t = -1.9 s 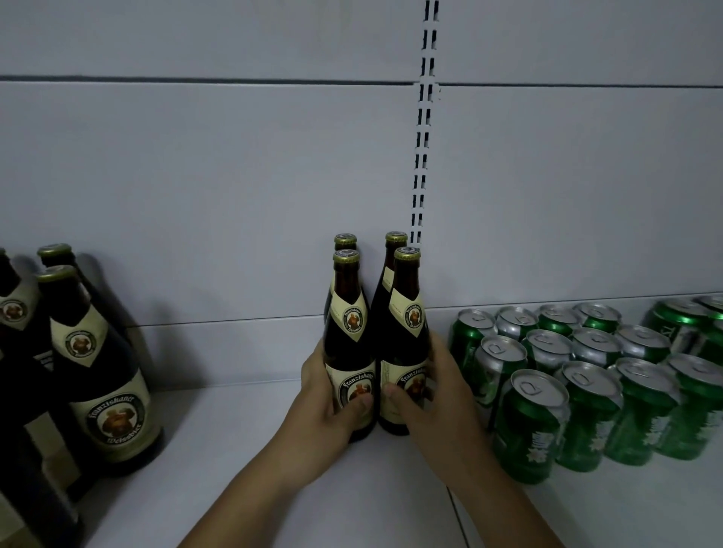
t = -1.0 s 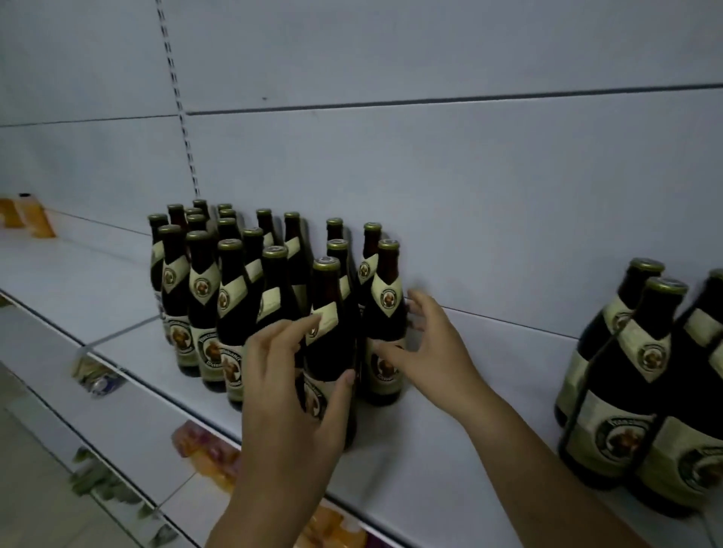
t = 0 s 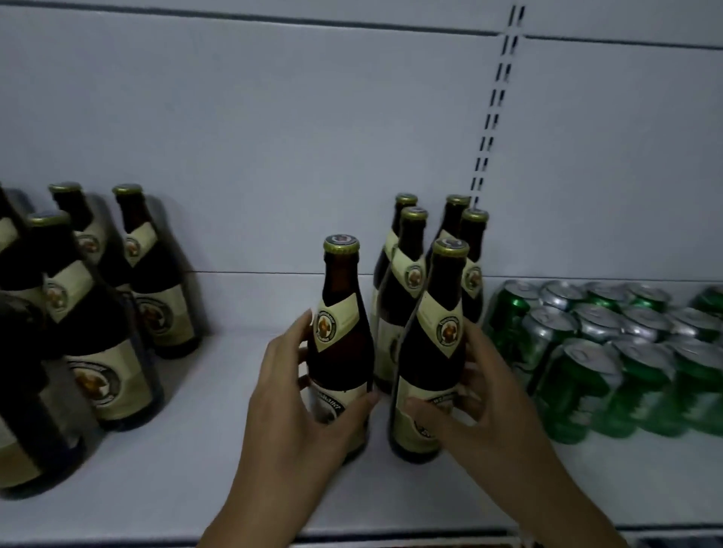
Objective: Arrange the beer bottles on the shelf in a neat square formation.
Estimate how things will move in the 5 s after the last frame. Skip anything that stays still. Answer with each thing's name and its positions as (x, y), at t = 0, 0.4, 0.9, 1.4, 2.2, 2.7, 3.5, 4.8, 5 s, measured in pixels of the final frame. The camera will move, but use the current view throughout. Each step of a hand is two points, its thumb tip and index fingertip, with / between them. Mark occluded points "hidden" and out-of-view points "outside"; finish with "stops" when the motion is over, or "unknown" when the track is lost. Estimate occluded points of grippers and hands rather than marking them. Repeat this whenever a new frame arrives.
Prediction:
brown beer bottle with cream label: (340, 353) (418, 345) (415, 338) (417, 338) (425, 348) stops
brown beer bottle with cream label: (430, 353) (493, 347) (482, 339) (487, 338) hidden hidden (478, 341) stops
brown beer bottle with cream label: outside outside outside outside outside outside (250, 298) (297, 276) (297, 275)
brown beer bottle with cream label: (12, 308) (12, 308) (12, 308) (12, 308) (12, 308) (29, 335) (301, 296) (336, 274) (337, 274)
left hand: (377, 407)/(330, 317) (467, 404)/(415, 316) (452, 401)/(406, 319) (471, 403)/(405, 315) outside (53, 414)/outside (292, 328)/(254, 277) (322, 330)/(289, 259) (321, 328)/(287, 260)
right hand: (406, 406)/(442, 318) (475, 393)/(506, 329) (465, 389)/(491, 329) (469, 394)/(500, 320) (51, 392)/(83, 303) (92, 384)/(101, 312) (299, 331)/(341, 279) (315, 336)/(335, 308) (315, 333)/(336, 305)

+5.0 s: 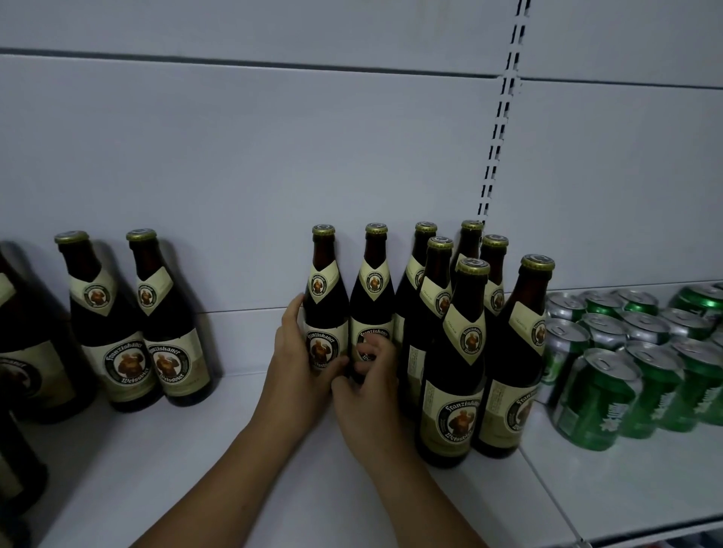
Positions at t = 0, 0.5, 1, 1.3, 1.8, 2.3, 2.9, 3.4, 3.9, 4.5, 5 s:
brown beer bottle with cream label: (325, 311) (305, 307) (305, 307) (305, 307) (305, 307) (305, 307) (305, 307) (305, 307) hidden hidden hidden
brown beer bottle with cream label: (373, 307) (352, 304) (352, 304) (352, 304) (352, 304) (352, 304) (352, 304) (352, 304) hidden hidden hidden
brown beer bottle with cream label: (110, 325) (110, 325) (98, 328) (106, 329) (233, 368) (295, 362) (325, 341) (307, 327) stops
brown beer bottle with cream label: (171, 321) (171, 321) (160, 325) (180, 327) (308, 357) (356, 353) (380, 333) (371, 325) stops
brown beer bottle with cream label: outside outside outside outside outside outside outside outside outside outside (20, 464)
brown beer bottle with cream label: outside outside outside outside outside outside outside outside outside outside (142, 418)
left hand: (344, 360)/(304, 294) (273, 371)/(243, 321) (115, 351)/(54, 326) (130, 349)/(98, 329) (247, 401)/(224, 350) (306, 399)/(289, 348) (332, 379)/(315, 325) (320, 370)/(268, 316) outside outside (98, 500)/outside
right hand: (341, 366)/(360, 335) (281, 370)/(283, 337) (128, 369)/(187, 302) (168, 370)/(206, 305) (292, 411)/(331, 336) (333, 419)/(333, 385) (362, 399)/(357, 387) (325, 389)/(311, 387) outside outside (159, 455)/(156, 349)

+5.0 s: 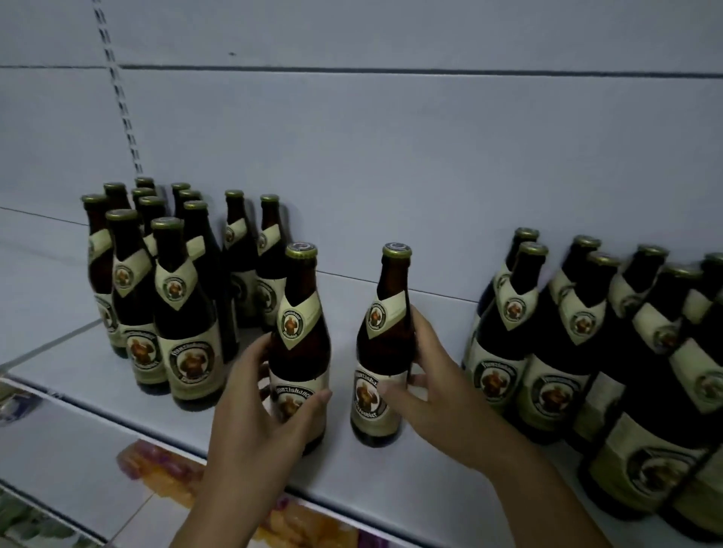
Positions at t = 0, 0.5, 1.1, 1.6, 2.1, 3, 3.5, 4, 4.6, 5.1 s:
brown beer bottle with cream label: (299, 350) (436, 363) (508, 380) (518, 375) stops
brown beer bottle with cream label: (384, 347) (512, 381) (593, 398) (592, 387) (594, 393) stops
brown beer bottle with cream label: (138, 305) (138, 305) (138, 305) (138, 305) (138, 305) (138, 305) (145, 301) (303, 319) (380, 309) (404, 301)
brown beer bottle with cream label: (186, 316) (186, 316) (186, 316) (186, 316) (186, 316) (186, 316) (183, 315) (391, 330) (417, 317) (447, 305)
left hand: (329, 395)/(287, 338) (469, 437)/(431, 355) (520, 453)/(508, 374) (548, 447)/(515, 363) (536, 454)/(492, 343) (138, 369)/(92, 321) (163, 343)/(128, 287) (307, 364)/(289, 300) (384, 350)/(364, 293) (408, 338)/(390, 283)
right hand: (374, 380)/(387, 300) (476, 413)/(549, 341) (545, 442)/(565, 439) (563, 438)/(568, 440) (543, 446)/(546, 429) (175, 389)/(230, 304) (157, 351)/(206, 295) (365, 349)/(406, 308) (391, 349)/(410, 324) (411, 342)/(426, 327)

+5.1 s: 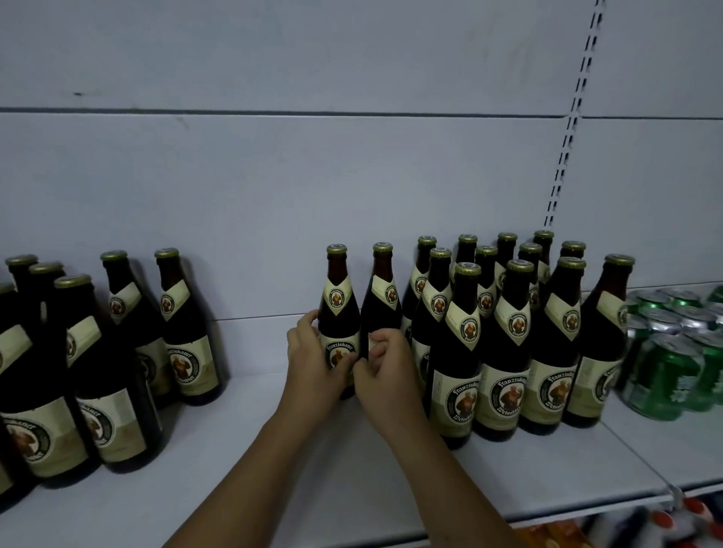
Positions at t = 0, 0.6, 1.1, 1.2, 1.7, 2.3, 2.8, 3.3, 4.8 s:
brown beer bottle with cream label: (110, 375) (110, 375) (110, 375) (97, 375) (128, 362) (270, 357) (325, 349) (338, 348) (327, 323)
brown beer bottle with cream label: (188, 330) (188, 330) (188, 330) (187, 330) (193, 338) (335, 350) (376, 345) (387, 341) (380, 311)
left hand: (352, 357)/(321, 310) (360, 349)/(328, 301) (144, 403)/(106, 372) (123, 408)/(55, 373) (160, 400)/(81, 364) (309, 394)/(262, 337) (338, 398)/(312, 333) (354, 390)/(322, 333) outside
right hand: (359, 359)/(369, 341) (356, 349)/(364, 331) (182, 365)/(203, 325) (169, 361)/(201, 310) (174, 375)/(206, 316) (319, 387)/(354, 324) (363, 381)/(403, 324) (365, 403)/(365, 387) outside/(61, 369)

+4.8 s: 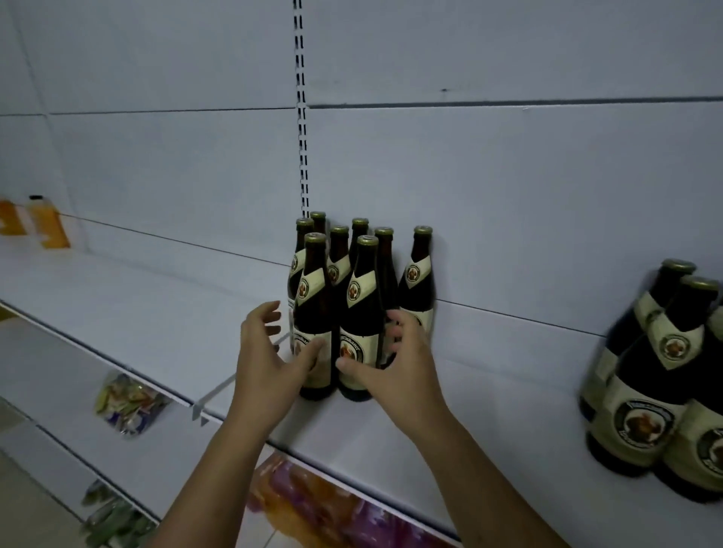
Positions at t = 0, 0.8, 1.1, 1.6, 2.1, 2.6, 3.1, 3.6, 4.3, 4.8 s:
brown beer bottle with cream label: (313, 319) (470, 370) (615, 415) (676, 431) (683, 422) stops
brown beer bottle with cream label: (361, 320) (537, 386) (713, 445) outside outside stops
brown beer bottle with cream label: (338, 275) (338, 275) (338, 275) (338, 275) (338, 275) (338, 275) (338, 275) (334, 298) (380, 336) (489, 351)
brown beer bottle with cream label: (417, 288) (417, 288) (417, 288) (417, 288) (417, 288) (417, 288) (417, 288) (415, 300) (491, 350) (555, 361)
left hand: (319, 342)/(279, 304) (487, 423)/(460, 351) (647, 490)/(592, 389) (671, 497)/(656, 403) (681, 484)/(662, 390) (639, 475)/(600, 387) (331, 351)/(306, 319) (349, 339)/(321, 313) (386, 391)/(356, 338) (500, 409)/(464, 348)
right hand: (339, 363)/(383, 312) (510, 423)/(559, 378) (676, 487)/outside outside outside (651, 492)/(668, 474) (390, 339)/(426, 303) (401, 324)/(430, 301) (488, 377)/(505, 337) (511, 411)/(507, 382)

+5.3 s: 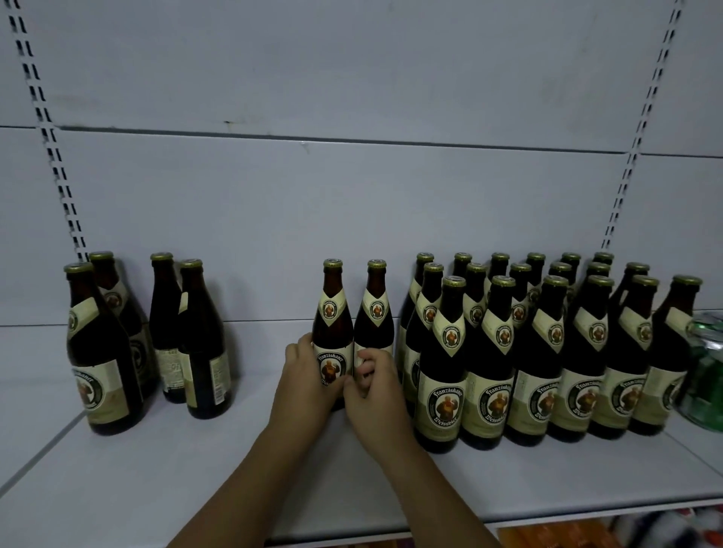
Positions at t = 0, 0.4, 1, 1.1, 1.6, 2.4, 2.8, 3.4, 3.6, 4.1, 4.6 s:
brown beer bottle with cream label: (332, 337) (345, 323) (338, 308) stops
brown beer bottle with cream label: (374, 331) (382, 321) stops
brown beer bottle with cream label: (102, 350) (102, 350) (102, 350) (102, 350) (99, 352) (273, 365) (312, 361) (335, 353) (342, 347) stops
brown beer bottle with cream label: (202, 341) (202, 341) (202, 341) (202, 341) (204, 341) (345, 356) (365, 357) (381, 351) (386, 344) stops
left hand: (350, 379)/(320, 337) (362, 356)/(328, 305) (331, 371)/(314, 338) (266, 374)/(262, 369) (126, 392)/(96, 351) (306, 410)/(268, 364) (324, 406)/(309, 355) (350, 400)/(330, 356) (357, 390)/(330, 346) (367, 384)/(320, 337) (134, 379)/(89, 356)
right hand: (349, 377)/(355, 356) (360, 361)/(367, 341) (333, 366)/(333, 352) (285, 371)/(287, 354) (158, 382)/(213, 338) (341, 396)/(360, 336) (356, 385)/(389, 339) (367, 415)/(364, 391) (367, 410)/(370, 380) (361, 405)/(363, 380) (167, 385)/(209, 336)

